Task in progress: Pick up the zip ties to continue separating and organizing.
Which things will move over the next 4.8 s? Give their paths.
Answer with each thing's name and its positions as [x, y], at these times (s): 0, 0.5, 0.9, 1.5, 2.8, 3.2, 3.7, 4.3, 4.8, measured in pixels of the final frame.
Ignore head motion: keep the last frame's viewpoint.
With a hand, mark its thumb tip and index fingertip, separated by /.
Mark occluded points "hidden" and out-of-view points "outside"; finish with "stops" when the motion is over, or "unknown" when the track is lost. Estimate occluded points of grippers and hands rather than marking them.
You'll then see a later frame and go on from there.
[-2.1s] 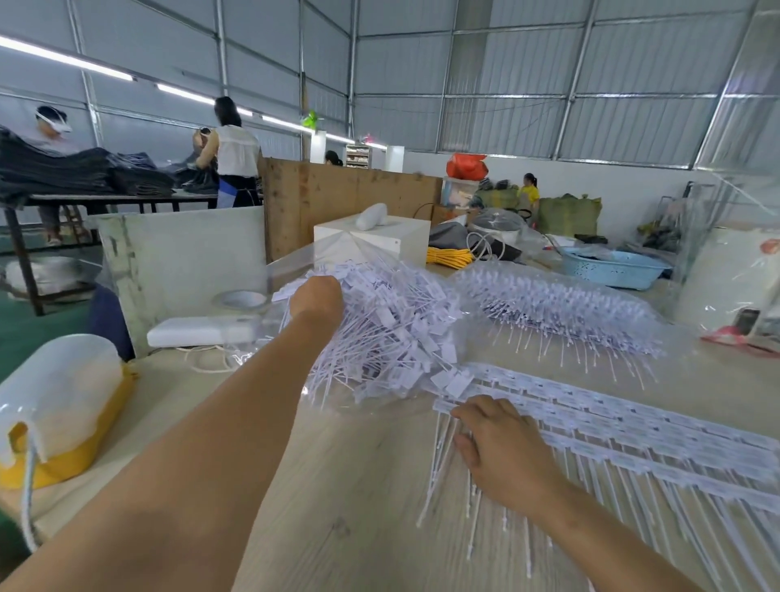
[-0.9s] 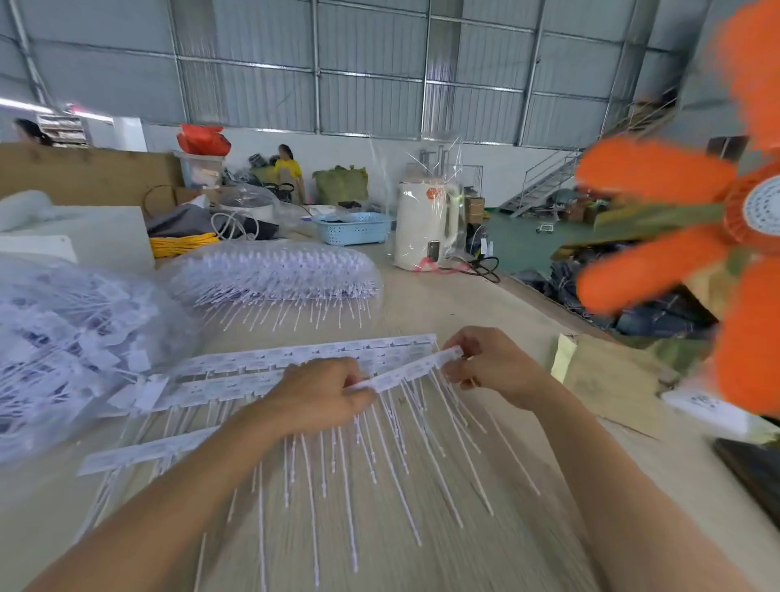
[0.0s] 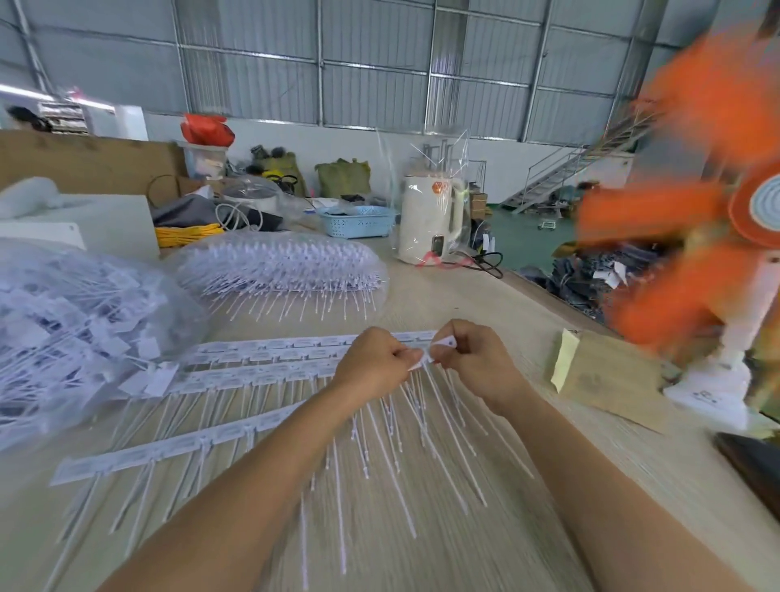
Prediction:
strip of white zip ties: [274, 419] [357, 408] [346, 404] [341, 401] [320, 405] [324, 400] [327, 386] [319, 404] [315, 394]
bunch of separated white zip ties: hidden [450, 351] [471, 369] [449, 397] [447, 399] [456, 402] [486, 371] [448, 407] [466, 407]
left hand: [417, 348]/[402, 373] [412, 357]/[407, 368] [406, 377]/[419, 367] [405, 343]/[399, 374] [397, 370]/[387, 386] [393, 353]/[393, 373] [371, 365]/[394, 368] [397, 368]/[376, 386] [387, 344]/[380, 362]
right hand: [433, 351]/[435, 356] [445, 336]/[440, 340] [428, 337]/[434, 342] [410, 362]/[406, 354] [399, 358]/[398, 351] [406, 358]/[406, 354] [454, 326]/[448, 324] [401, 357]/[404, 350] [431, 343]/[420, 340]

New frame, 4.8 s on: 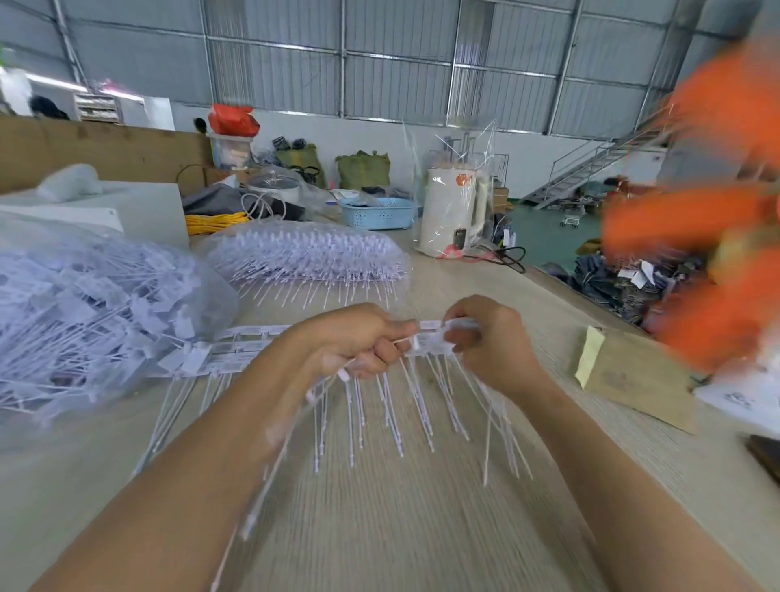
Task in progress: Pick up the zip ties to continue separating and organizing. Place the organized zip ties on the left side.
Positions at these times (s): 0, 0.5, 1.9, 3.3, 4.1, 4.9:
strip of white zip ties: [344, 376] [336, 378] [336, 365] [332, 373] [280, 390] [280, 390]
clear bag of loose zip ties: [100, 317] [100, 317] [100, 317] [100, 317] [100, 317] outside
bunch of separated white zip ties: [490, 397] [483, 370] [503, 343] [473, 393] [439, 342] hidden
left hand: [414, 331]/[407, 349] [393, 375]/[416, 364] [386, 344]/[400, 358] [404, 343]/[404, 356] [478, 306]/[445, 349] outside
right hand: [456, 333]/[445, 329] [445, 333]/[442, 334] [489, 300]/[487, 296] [436, 342]/[444, 338] [431, 281]/[448, 286] [92, 333]/[105, 357]

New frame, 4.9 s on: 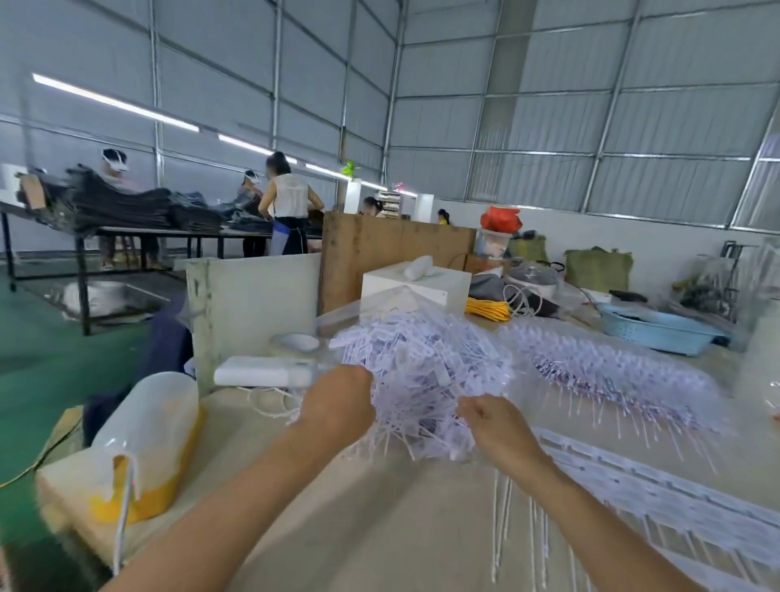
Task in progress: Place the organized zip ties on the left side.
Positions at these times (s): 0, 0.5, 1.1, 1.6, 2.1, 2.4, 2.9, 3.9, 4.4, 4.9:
left hand: [355, 395]/[364, 393] [436, 383]/[421, 342] [434, 363]/[415, 318] [461, 423]/[437, 356] [473, 408]/[471, 357] [467, 401]/[464, 355] [458, 421]/[486, 388] [455, 444]/[471, 386] [441, 435]/[458, 403] [460, 434]/[495, 395]
right hand: [460, 400]/[478, 428] [507, 396]/[520, 349] [542, 451]/[539, 407] [529, 432]/[509, 411] [490, 410]/[519, 386] [457, 467]/[462, 447] [494, 457]/[472, 445] [484, 438]/[476, 438] [517, 396]/[557, 341] [517, 421]/[509, 370]

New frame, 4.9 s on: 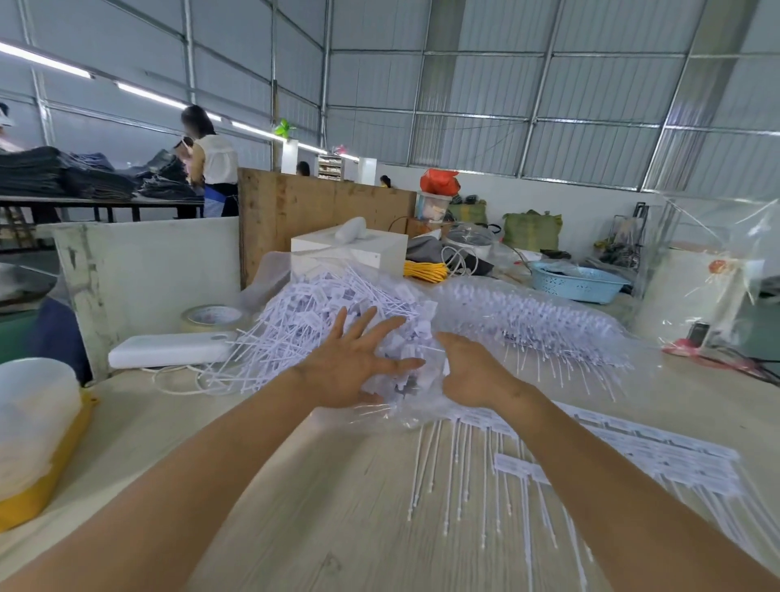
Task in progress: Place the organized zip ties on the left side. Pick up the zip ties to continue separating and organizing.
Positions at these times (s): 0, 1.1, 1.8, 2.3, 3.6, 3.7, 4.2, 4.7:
strip of white zip ties: [524, 470] [589, 491] [600, 450] [602, 446] [596, 446] stops
clear bag of loose zip ties: [341, 336] [389, 356] stops
bunch of separated white zip ties: hidden hidden [708, 523] [730, 546] [690, 521] [690, 521] [691, 530] outside
left hand: [388, 394]/[421, 352] [628, 506]/[596, 494] [649, 457]/[614, 470] [638, 439]/[636, 455] [622, 421]/[625, 455] [626, 433]/[622, 470] [640, 448]/[634, 465] [639, 437]/[627, 462]
right hand: [443, 375]/[436, 327] [673, 497]/[651, 499] [661, 459]/[666, 459] [656, 454]/[656, 457] [654, 453]/[651, 443] [653, 453]/[648, 446] [649, 457]/[655, 463] outside

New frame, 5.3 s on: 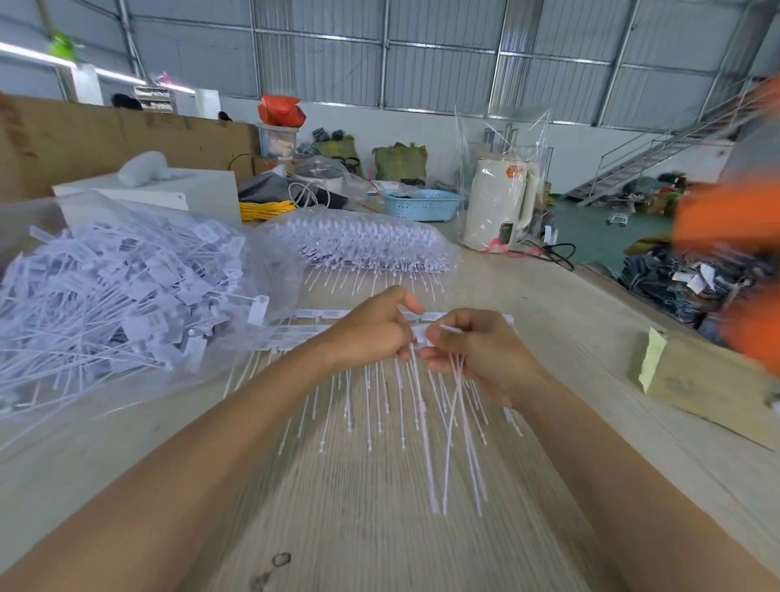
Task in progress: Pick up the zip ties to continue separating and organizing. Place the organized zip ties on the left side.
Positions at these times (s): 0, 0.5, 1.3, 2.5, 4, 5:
strip of white zip ties: [292, 342] [292, 342] [292, 342] [292, 342] [292, 342] [349, 338]
clear bag of loose zip ties: [128, 300] [128, 300] [128, 300] [128, 300] [107, 297] [186, 292]
bunch of separated white zip ties: [459, 385] [444, 384] [501, 362] [452, 329] hidden hidden
left hand: [408, 332]/[421, 320] [420, 309]/[415, 331] [430, 313]/[412, 339] [446, 336]/[442, 332] [44, 293]/[24, 274] [427, 340]/[418, 338]
right hand: [426, 330]/[427, 336] [422, 329]/[422, 334] [476, 307]/[481, 308] [462, 289]/[464, 300] [182, 338]/[178, 315] [494, 348]/[486, 333]

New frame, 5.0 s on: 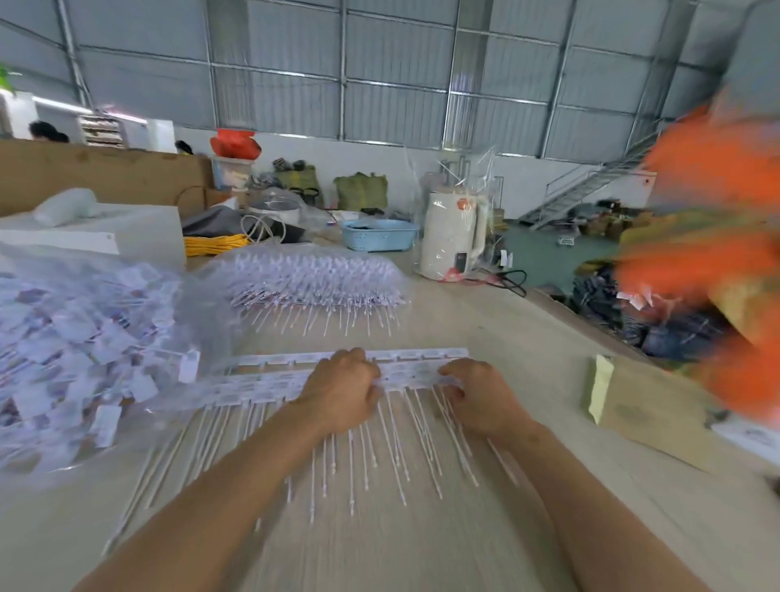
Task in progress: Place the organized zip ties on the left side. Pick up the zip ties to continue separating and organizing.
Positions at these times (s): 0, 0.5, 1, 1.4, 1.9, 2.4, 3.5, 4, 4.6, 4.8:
strip of white zip ties: [292, 388] [294, 400] [374, 414] [365, 402] [370, 426] [362, 410] [354, 405] [349, 413] [340, 411] [336, 415]
bunch of separated white zip ties: hidden hidden hidden [524, 393] [453, 415] [470, 426] [469, 415] [469, 424] [489, 400] [458, 428]
left hand: [379, 383]/[371, 380] [418, 373]/[403, 378] [419, 356]/[415, 373] [418, 342]/[412, 372] [417, 371]/[425, 348] [413, 352]/[402, 376] [413, 370]/[405, 365] [410, 357]/[403, 377] [395, 386]/[415, 394] [402, 388]/[408, 370]
right hand: [449, 386]/[441, 370] [439, 393]/[442, 388] [423, 358]/[433, 372] [499, 326]/[503, 341] [407, 375]/[419, 377] [424, 356]/[422, 361] [424, 353]/[423, 347] [423, 359]/[421, 360] [454, 348]/[450, 350] [405, 377]/[407, 378]

